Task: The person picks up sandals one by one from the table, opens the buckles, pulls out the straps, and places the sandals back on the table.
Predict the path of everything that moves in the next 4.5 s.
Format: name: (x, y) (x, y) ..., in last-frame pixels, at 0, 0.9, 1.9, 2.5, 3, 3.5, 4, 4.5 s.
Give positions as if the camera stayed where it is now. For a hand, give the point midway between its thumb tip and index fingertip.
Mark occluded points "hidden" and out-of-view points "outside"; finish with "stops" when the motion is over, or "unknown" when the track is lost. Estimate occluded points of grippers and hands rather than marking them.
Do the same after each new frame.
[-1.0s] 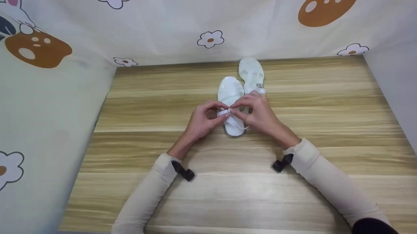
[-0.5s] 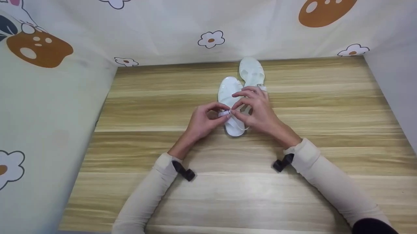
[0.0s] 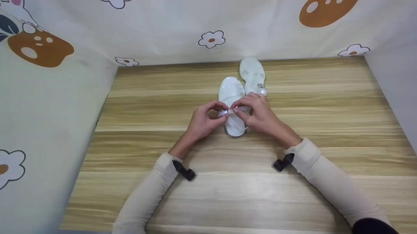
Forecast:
left hand: (225, 114) (224, 113) (224, 114) (222, 113) (223, 111) (223, 110) (217, 108) (219, 113)
right hand: (231, 111) (233, 111) (234, 111) (237, 108) (241, 97) (245, 96) (249, 106) (242, 113)

